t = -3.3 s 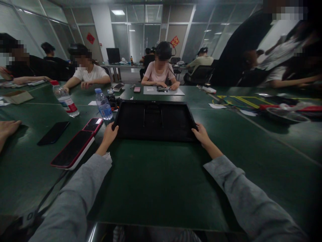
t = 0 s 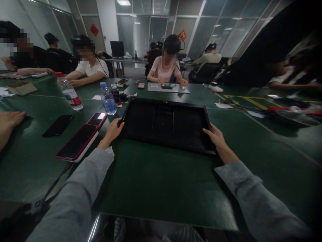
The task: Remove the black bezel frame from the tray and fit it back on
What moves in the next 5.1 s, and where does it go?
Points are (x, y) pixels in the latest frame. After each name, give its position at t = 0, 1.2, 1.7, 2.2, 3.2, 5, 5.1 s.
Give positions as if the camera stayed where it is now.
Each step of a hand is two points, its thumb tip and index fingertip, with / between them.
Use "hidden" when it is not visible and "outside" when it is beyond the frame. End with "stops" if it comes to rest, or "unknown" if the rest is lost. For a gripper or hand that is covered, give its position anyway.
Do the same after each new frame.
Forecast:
black rectangular bezel frame: (165, 124) hidden hidden (231, 100) (155, 122) (158, 121) (158, 121)
black plastic tray panel: (165, 124) hidden (261, 129) stops
left hand: (123, 123)/(123, 119) (122, 122)/(124, 120) (122, 123)/(124, 120) (121, 122)/(123, 119) (120, 124)/(118, 122) stops

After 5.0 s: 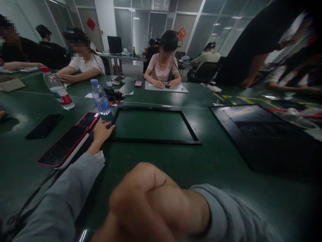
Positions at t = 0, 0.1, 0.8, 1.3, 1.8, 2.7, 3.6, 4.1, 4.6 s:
left hand: (113, 125)/(110, 123) (114, 125)/(110, 123) (113, 124)/(112, 122) (113, 122)/(112, 119) (113, 125)/(112, 122) (112, 124)/(111, 119) (117, 123)/(116, 118) stops
right hand: (132, 187)/(129, 187) (146, 153)/(142, 152) (192, 129)/(191, 128) (193, 131)/(192, 126) (192, 131)/(192, 127) (194, 128)/(192, 125) stops

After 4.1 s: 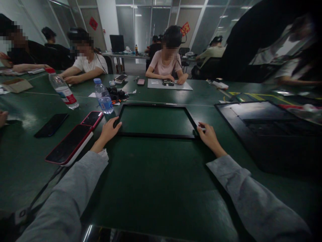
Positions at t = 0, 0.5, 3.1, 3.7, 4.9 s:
black rectangular bezel frame: (155, 120) (155, 120) (162, 109) (164, 103) (162, 112)
black plastic tray panel: (271, 130) (271, 130) (228, 128) (160, 113) (160, 113)
left hand: (121, 123)/(119, 117) (121, 123)/(120, 117) (129, 125)/(126, 123) (127, 124)/(124, 121) (136, 127)/(130, 125)
right hand: (197, 127)/(197, 124) (197, 127)/(197, 124) (243, 154)/(268, 143) (205, 115)/(205, 116) (200, 121)/(203, 117)

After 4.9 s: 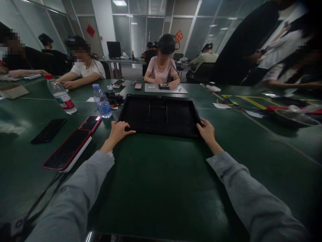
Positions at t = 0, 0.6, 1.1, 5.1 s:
black rectangular bezel frame: (159, 116) (156, 117) (156, 116) (168, 109)
left hand: (134, 130)/(129, 129) (118, 123)/(115, 118) (117, 123)/(116, 120) (116, 120)/(112, 116)
right hand: (197, 124)/(199, 119) (191, 121)/(193, 117) (191, 121)/(192, 117) unknown

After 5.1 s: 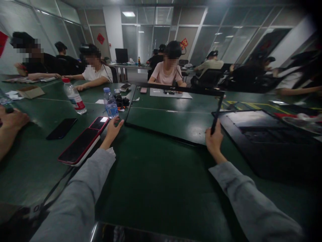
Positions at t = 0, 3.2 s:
black rectangular bezel frame: (172, 113) (167, 108)
left hand: (123, 121)/(119, 117) (131, 129)/(127, 127)

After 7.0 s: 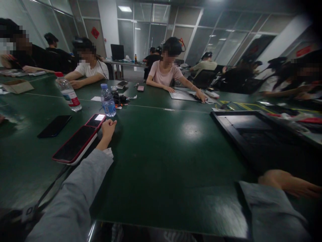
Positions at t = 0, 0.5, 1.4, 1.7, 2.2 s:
black rectangular bezel frame: hidden hidden (153, 114) (154, 119) (155, 122)
left hand: (116, 122)/(110, 126) (116, 122)/(110, 126) (116, 122)/(116, 120) (118, 123)/(118, 122) (121, 124)/(121, 123)

